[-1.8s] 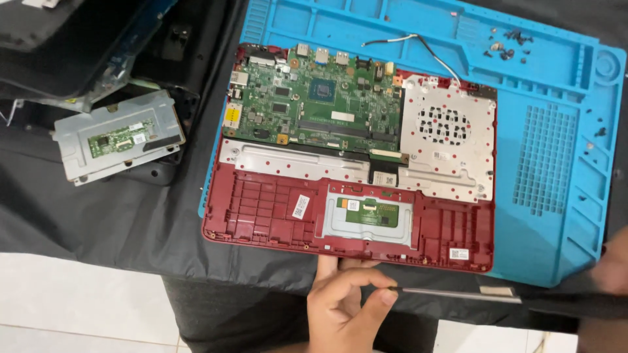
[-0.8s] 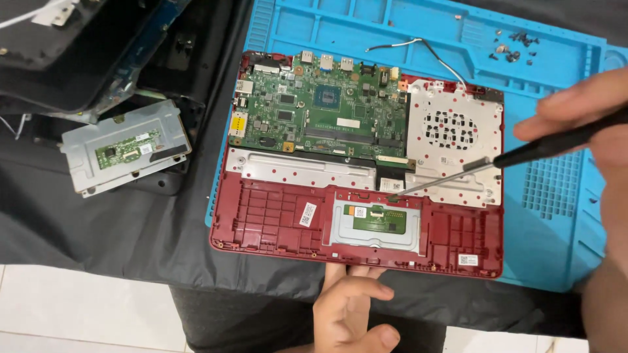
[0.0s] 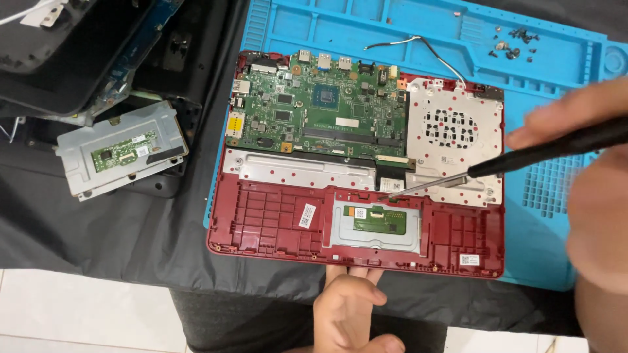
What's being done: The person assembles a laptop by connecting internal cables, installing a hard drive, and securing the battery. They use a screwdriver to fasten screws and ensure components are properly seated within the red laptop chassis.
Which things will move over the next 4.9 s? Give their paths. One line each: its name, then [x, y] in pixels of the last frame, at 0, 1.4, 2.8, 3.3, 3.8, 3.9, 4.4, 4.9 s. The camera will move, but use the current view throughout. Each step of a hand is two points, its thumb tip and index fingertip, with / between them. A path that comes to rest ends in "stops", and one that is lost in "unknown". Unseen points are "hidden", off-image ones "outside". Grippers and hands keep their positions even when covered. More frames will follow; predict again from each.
black screwdriver with blue cap: [505, 163] [503, 188] [521, 200] [514, 196] [524, 210] [514, 198] [503, 187] [504, 167]
left hand: [401, 336]/[379, 297] outside/[372, 304] [356, 351]/[372, 300] [338, 336]/[368, 296] [335, 333]/[365, 297] [335, 333]/[365, 296] [330, 330]/[364, 298] [325, 329]/[362, 291]
right hand: [550, 138]/[552, 153] [566, 189]/[578, 155] [536, 205]/outside [554, 180]/outside [552, 208]/outside [567, 208]/outside [556, 174]/outside [532, 161]/outside

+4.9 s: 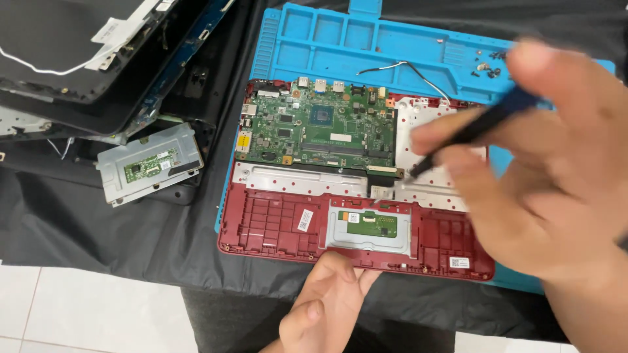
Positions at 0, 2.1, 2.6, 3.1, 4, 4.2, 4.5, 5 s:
black screwdriver with blue cap: [442, 152] hidden hidden hidden [558, 160] stops
left hand: [315, 312]/[350, 279] [409, 282]/[401, 244] [405, 281]/[396, 249] [416, 284]/[401, 241] [382, 292]/[374, 252] [384, 294]/[375, 253] [394, 299]/[378, 256] [417, 303]/[396, 256]

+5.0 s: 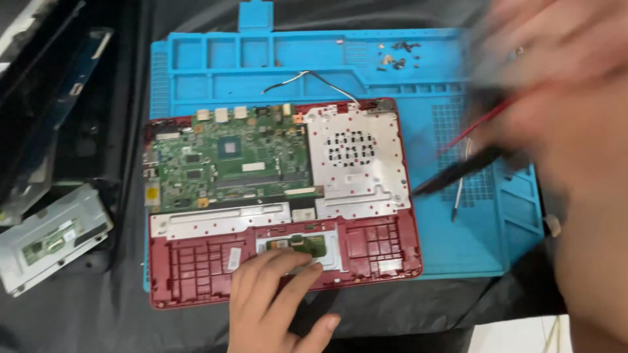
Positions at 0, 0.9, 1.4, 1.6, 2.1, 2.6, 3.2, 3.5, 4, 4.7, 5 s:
black wired laptop speaker: hidden [140, 282] [148, 277] [155, 284] [162, 295] [165, 285] [127, 281] [126, 270] [117, 288] hidden hidden
black wired laptop speaker: hidden [341, 175] [362, 193] [386, 176] [375, 200] [376, 196] [378, 196] [378, 197] [378, 195] [337, 195] [311, 195]
left hand: [336, 310]/[314, 265] [138, 294]/[124, 276] [143, 288]/[129, 262] [162, 290]/[134, 264] [167, 286]/[125, 269] [173, 294]/[149, 286] [145, 277]/[108, 267] [143, 279]/[125, 268] [139, 317]/[115, 283] [171, 302]/[134, 255] [155, 294]/[137, 260]

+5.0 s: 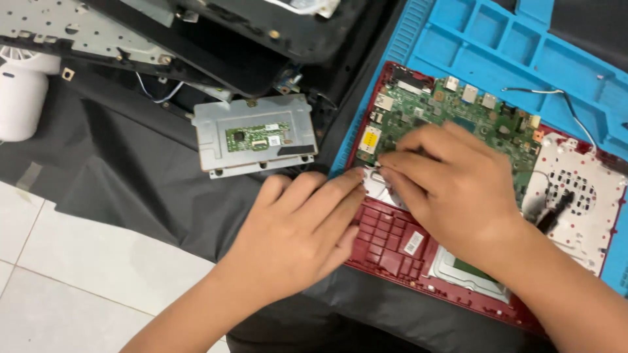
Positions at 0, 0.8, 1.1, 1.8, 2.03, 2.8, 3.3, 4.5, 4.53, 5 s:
black wired laptop speaker: hidden hidden hidden hidden hidden hidden hidden [394, 193] [405, 197] [443, 241]
left hand: [352, 232]/[358, 190] [351, 233]/[358, 173] [352, 232]/[357, 173] [351, 230]/[355, 173] [352, 233]/[356, 174] [354, 231]/[355, 169] [356, 240]/[362, 183] [358, 237]/[369, 177] [359, 236]/[371, 176] [364, 240]/[380, 189]
right hand: [386, 174]/[384, 163] [380, 173]/[380, 166] [380, 172]/[384, 165] [377, 170]/[382, 166] [381, 169]/[384, 171] [377, 169]/[381, 164] [381, 179]/[389, 172] [395, 187]/[401, 177] [406, 189]/[410, 178] outside

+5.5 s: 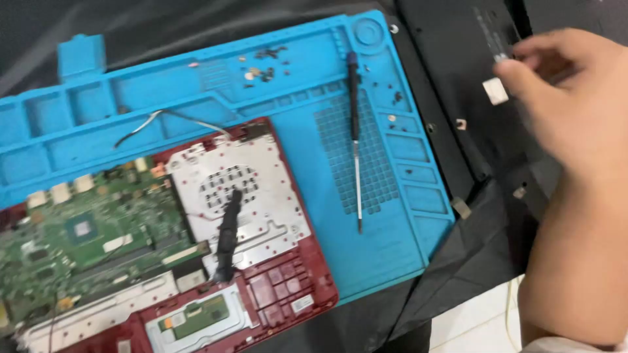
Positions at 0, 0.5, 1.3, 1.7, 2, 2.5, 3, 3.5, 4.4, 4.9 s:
black wired laptop speaker: [228, 236] [245, 217] [278, 221] stops
right hand: [505, 72]/[519, 62] [448, 117]/[461, 88] [81, 322]/[29, 305] [48, 331]/[24, 333] [73, 336]/[31, 338] [95, 338]/[53, 326] [109, 334]/[66, 333] [129, 313]/[96, 322] [151, 320]/[118, 313] [149, 310]/[114, 306]

